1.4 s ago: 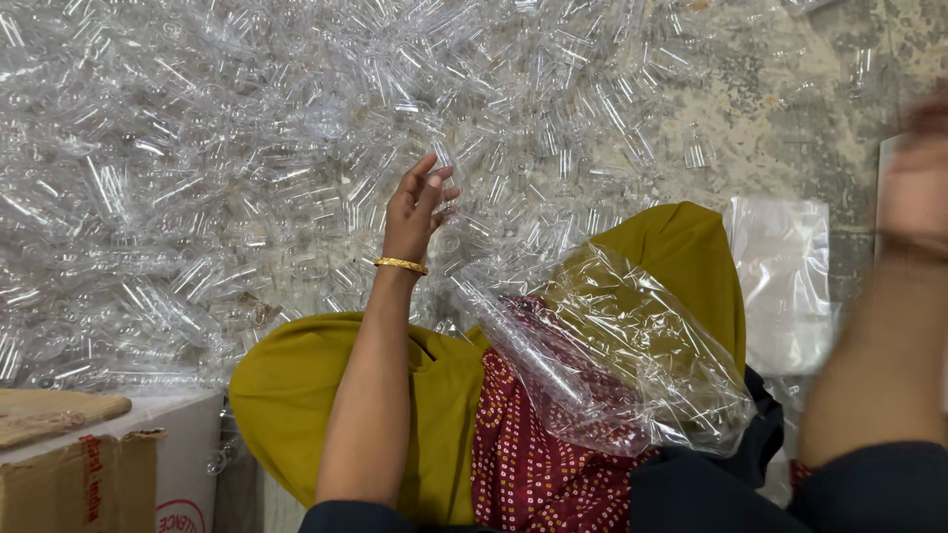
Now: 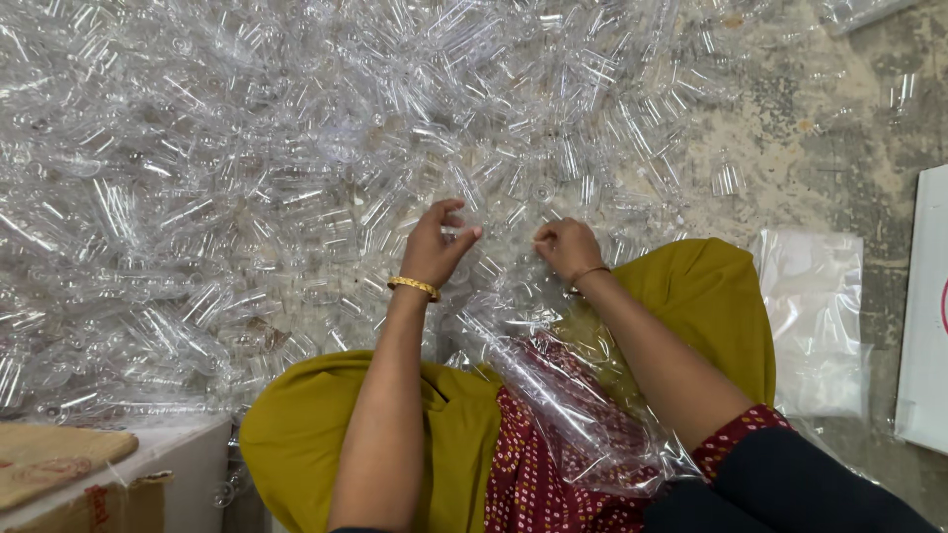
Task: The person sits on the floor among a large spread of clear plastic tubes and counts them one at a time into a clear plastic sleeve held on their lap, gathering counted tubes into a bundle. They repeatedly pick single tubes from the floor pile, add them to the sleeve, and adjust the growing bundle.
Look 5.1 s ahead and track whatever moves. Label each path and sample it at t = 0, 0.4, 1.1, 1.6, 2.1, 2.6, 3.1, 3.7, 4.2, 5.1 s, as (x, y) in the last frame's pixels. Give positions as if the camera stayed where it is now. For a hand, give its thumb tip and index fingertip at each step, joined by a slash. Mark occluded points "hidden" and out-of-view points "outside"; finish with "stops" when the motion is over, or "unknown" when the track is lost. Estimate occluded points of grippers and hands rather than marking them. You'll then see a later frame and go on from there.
long stack of clear plastic tubes: (468, 225) (496, 247) (482, 251) (478, 245) (496, 229) (480, 228) (504, 219) (483, 192) (488, 189) (538, 225)
clear plastic tube: hidden hidden (572, 162) (575, 168) (516, 196) hidden hidden hidden hidden hidden
clear plastic tube: hidden hidden hidden hidden hidden (609, 160) (524, 172) hidden hidden hidden
left hand: (479, 231)/(459, 203) (511, 270)/(499, 220) (484, 236)/(477, 222) (458, 207)/(484, 212) (490, 227)/(490, 206) (460, 203)/(481, 186) (518, 239)/(490, 185) (469, 206)/(461, 167) (479, 199)/(490, 194) (515, 290)/(524, 255)
right hand: (531, 242)/(537, 231) (547, 226)/(542, 210) (521, 246)/(509, 213) (571, 220)/(593, 167) (517, 207)/(522, 198) (602, 180)/(618, 140) (515, 181)/(528, 154) (500, 234)/(519, 191) (491, 274)/(499, 240) (573, 159)/(569, 171)

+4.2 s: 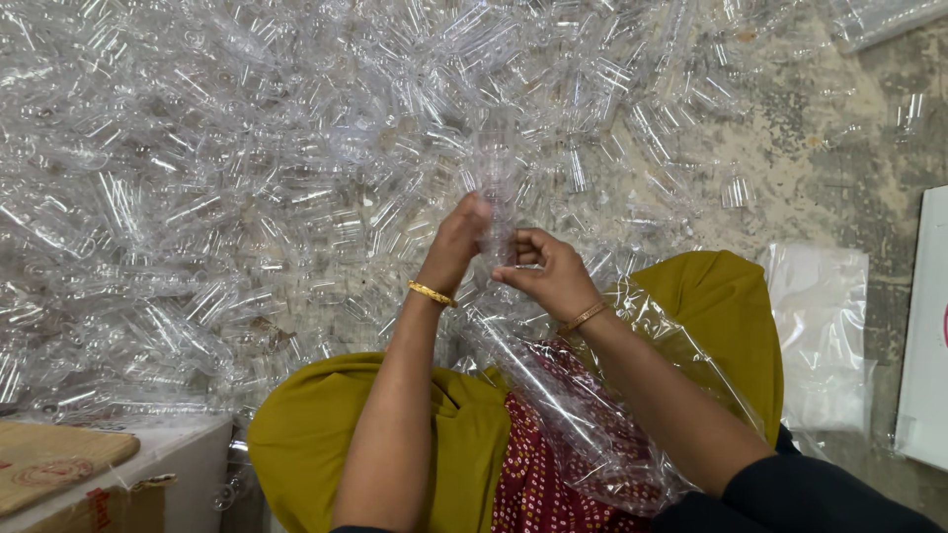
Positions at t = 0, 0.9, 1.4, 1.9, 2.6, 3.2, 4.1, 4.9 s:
long stack of clear plastic tubes: (496, 192) (546, 231) (483, 186) (435, 187) (437, 146) (458, 154) (467, 186) (447, 188)
left hand: (487, 203)/(497, 198) (521, 295)/(529, 259) (484, 249)/(470, 212) (425, 238)/(402, 200) (467, 224)/(444, 190) (453, 192)/(464, 189) (447, 179)/(456, 157) (433, 177)/(428, 152)
right hand: (497, 278)/(505, 244) (584, 166)/(579, 177) (620, 156)/(622, 159) (512, 179)/(506, 169) (546, 198)/(531, 184) (497, 267)/(509, 237) (501, 294)/(520, 256) (538, 299)/(545, 254)

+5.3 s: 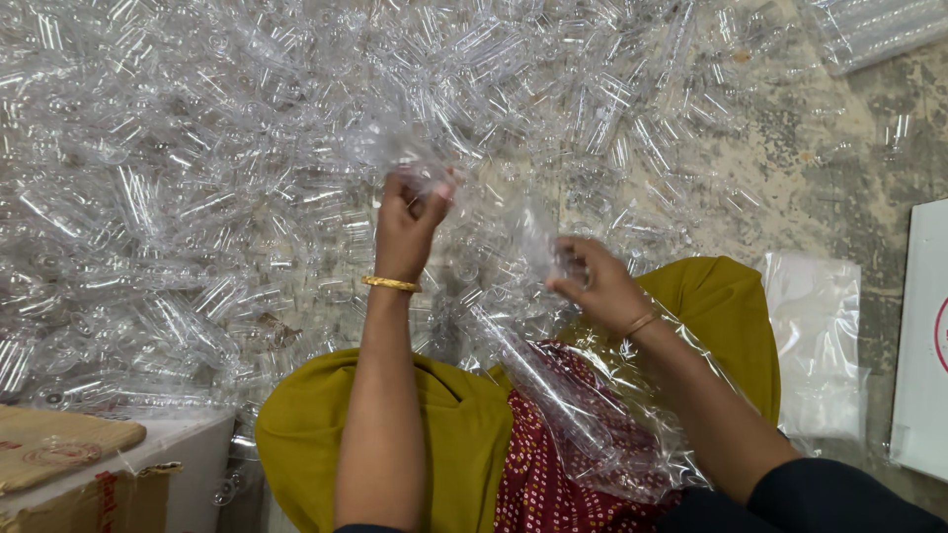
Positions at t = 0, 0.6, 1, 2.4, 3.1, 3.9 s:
long stack of clear plastic tubes: (410, 158) (497, 129) (484, 138) (482, 164) (454, 201) (568, 146)
left hand: (447, 187)/(434, 167) (512, 243)/(483, 186) (512, 237)/(474, 188) (441, 183)/(443, 156) (456, 181)/(444, 165) (510, 274)/(512, 211)
right hand: (540, 282)/(551, 243) (520, 232)/(518, 211) (516, 259)/(512, 253) (512, 287)/(527, 240) (512, 314)/(526, 263) (543, 210)/(564, 155)

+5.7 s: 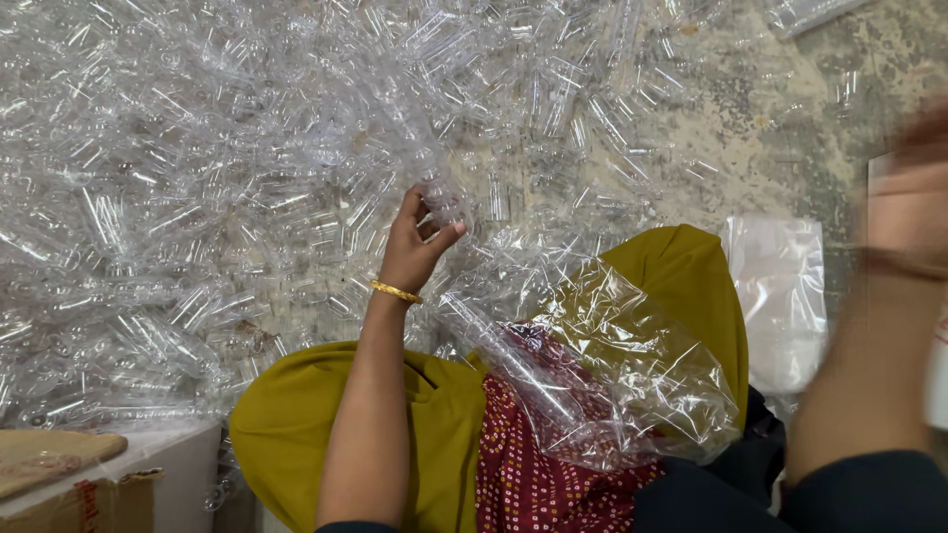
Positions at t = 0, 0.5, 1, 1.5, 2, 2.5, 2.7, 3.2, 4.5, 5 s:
long stack of clear plastic tubes: (415, 144) (420, 150) (426, 160) (416, 184) (420, 188) (419, 170) (420, 174) (425, 182) (437, 184) (418, 184)
clear plastic tube: hidden (557, 198) (487, 242) hidden hidden hidden hidden hidden hidden hidden
left hand: (461, 229)/(436, 185) (466, 237)/(441, 194) (474, 239)/(459, 195) (388, 188)/(401, 175) (395, 180)/(409, 181) (404, 185)/(409, 161) (402, 186)/(419, 163) (440, 198)/(423, 172) (449, 207)/(434, 168) (440, 199)/(408, 170)
right hand: (878, 121)/(858, 118) (564, 221)/(579, 203) (486, 266)/(490, 223) (467, 280)/(484, 235) (466, 283)/(488, 241) (476, 276)/(480, 243) (476, 278)/(480, 242) (475, 289)/(469, 212) (483, 296)/(476, 209) (493, 290)/(477, 214)

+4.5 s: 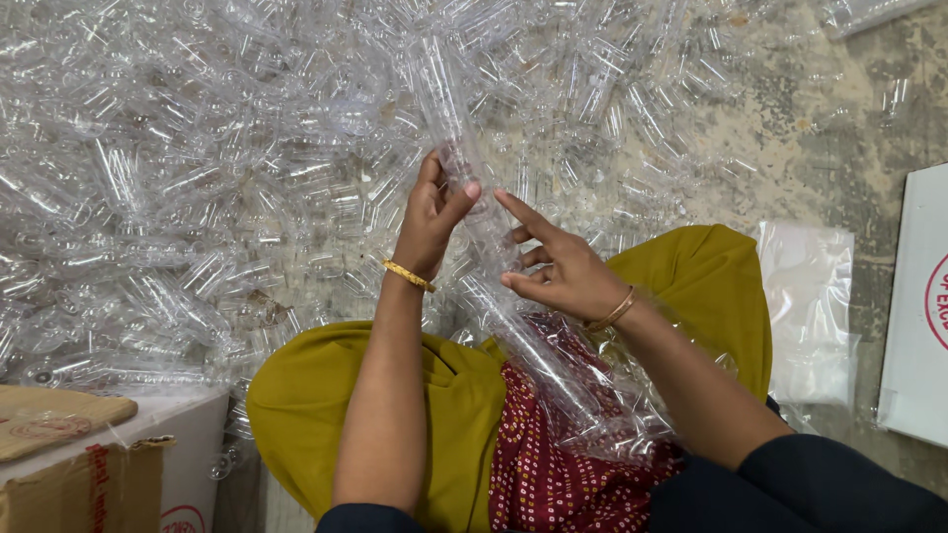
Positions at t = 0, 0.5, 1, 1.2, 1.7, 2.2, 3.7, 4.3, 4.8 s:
long stack of clear plastic tubes: (464, 163) (444, 161) (490, 160) (539, 122) (449, 118) (446, 111) (578, 105) (483, 125) (582, 149)
left hand: (474, 188)/(460, 146) (466, 179)/(432, 146) (503, 216)/(466, 158) (515, 236)/(493, 175) (499, 214)/(463, 162) (486, 210)/(454, 164) (519, 187)/(520, 153) (490, 147)/(483, 118) (534, 269)/(528, 202)
right hand: (503, 283)/(503, 192) (514, 278)/(503, 197) (612, 97)/(677, 29) (542, 110)/(627, 12) (500, 258)/(507, 210) outside (573, 249)/(584, 193) (571, 293)/(564, 207) (606, 134)/(634, 29)

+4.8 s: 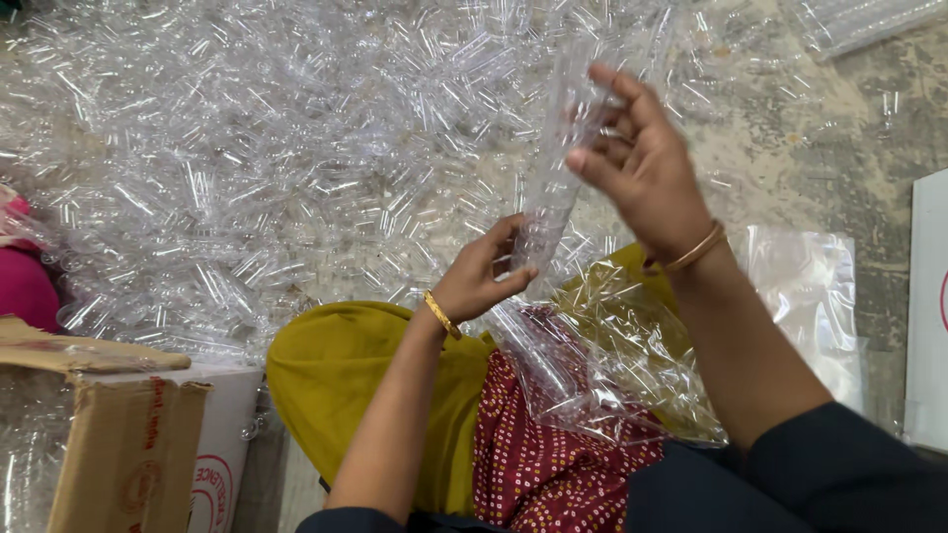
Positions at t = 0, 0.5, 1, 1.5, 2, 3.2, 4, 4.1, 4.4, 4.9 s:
long stack of clear plastic tubes: (560, 163) (465, 122) (475, 118) (668, 176) (779, 419) (532, 326) stops
clear plastic sleeve holding tubes: (604, 355) (604, 355) (604, 355) (616, 358) (613, 335) (620, 372) (581, 365) stops
clear plastic tube: hidden hidden hidden hidden hidden hidden (573, 208) (558, 211) (511, 236) hidden
left hand: (533, 275)/(529, 218) (511, 223)/(478, 171) (521, 225)/(490, 169) (627, 324)/(619, 294) (667, 324)/(721, 289) (475, 268)/(467, 249) (490, 225)/(482, 208) (490, 230)/(483, 204) (487, 215)/(468, 181) (503, 241)/(486, 224)
right hand: (570, 146)/(592, 64) (535, 248)/(530, 238) (567, 222)/(590, 164) (662, 295)/(683, 239) (844, 505)/(848, 445) (765, 282)/(771, 259) (564, 234)/(589, 187) (557, 222)/(582, 187) (528, 248)/(525, 246) (563, 203)/(561, 193)

